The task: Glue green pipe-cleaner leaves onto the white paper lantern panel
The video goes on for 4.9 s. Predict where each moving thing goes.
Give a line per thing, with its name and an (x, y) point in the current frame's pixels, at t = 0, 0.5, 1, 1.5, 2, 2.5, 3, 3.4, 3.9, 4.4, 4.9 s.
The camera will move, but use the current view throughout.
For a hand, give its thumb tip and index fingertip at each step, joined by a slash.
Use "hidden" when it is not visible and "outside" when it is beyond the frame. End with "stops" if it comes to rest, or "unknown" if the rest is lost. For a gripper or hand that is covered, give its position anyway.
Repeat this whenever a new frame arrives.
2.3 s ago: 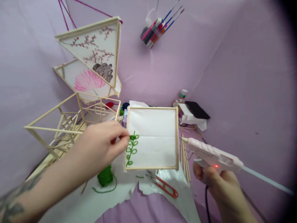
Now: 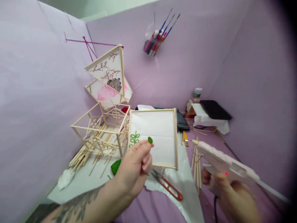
pink hot glue gun: (225, 166) (197, 166) (189, 168) (179, 171) (165, 174) stops
small green coiled leaf: (150, 140) (147, 160) (136, 163) (133, 155) (129, 131) (130, 131) (130, 132) (130, 132) (131, 130) (127, 130) (121, 129)
left hand: (154, 145)/(151, 152) (144, 160)/(145, 165) (135, 165)/(138, 170) (131, 163)/(135, 162) (122, 159)/(125, 157) (119, 160)/(122, 158) (119, 160)/(121, 159) (119, 160)/(122, 159) (119, 160)/(122, 158) stops
right hand: (215, 168)/(207, 178) (200, 170)/(204, 171) (138, 162)/(138, 162) (138, 150)/(138, 155) (134, 128)/(132, 132) (133, 128)/(132, 131) (132, 128)/(132, 131) (133, 129)/(135, 129) (133, 125)/(135, 126) (135, 130)/(133, 130) (138, 134)/(132, 135)

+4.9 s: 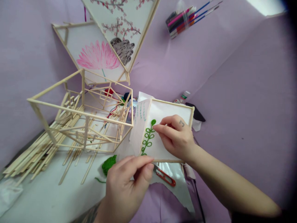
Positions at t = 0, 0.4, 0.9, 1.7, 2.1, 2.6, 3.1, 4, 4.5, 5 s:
left hand: (149, 162)/(154, 160) (149, 163)/(153, 160) (149, 162)/(154, 160) (148, 162)/(153, 160) (148, 163)/(152, 161) (148, 163)/(153, 161) (148, 163)/(152, 160) (137, 157)/(140, 151) (145, 171)/(158, 157) (148, 141)/(159, 124)
right hand: (161, 129)/(153, 130) (162, 128)/(153, 128) (164, 132)/(154, 132) (158, 130)/(151, 122) (157, 136)/(151, 126) (153, 136)/(149, 124) (160, 140)/(159, 131) (182, 134)/(186, 131) (229, 194)/(226, 196) (223, 194)/(212, 190)

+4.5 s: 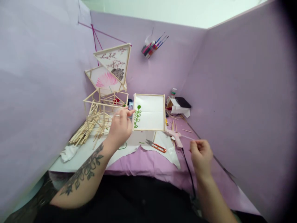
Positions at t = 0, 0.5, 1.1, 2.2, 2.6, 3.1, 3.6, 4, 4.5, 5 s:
left hand: (128, 119)/(133, 113) (134, 114)/(141, 106) (133, 114)/(140, 106) (138, 134)/(138, 129) (138, 131)/(138, 124) (114, 136)/(110, 134) (111, 136)/(105, 135) (112, 137)/(107, 133) (112, 139)/(107, 135) (114, 139)/(109, 135)
right hand: (190, 141)/(191, 144) (197, 148)/(193, 151) (196, 149)/(191, 151) (188, 149)/(188, 152) (187, 149)/(186, 151) (192, 150)/(199, 160) (205, 152)/(200, 161) (210, 151)/(198, 160) (190, 147)/(188, 152) (174, 139)/(177, 137)

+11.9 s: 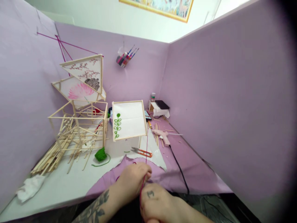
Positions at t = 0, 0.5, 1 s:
magenta yarn strand: (144, 180) (120, 182) (136, 159)
right hand: outside (150, 159)/(150, 164) (166, 132)/(165, 137)

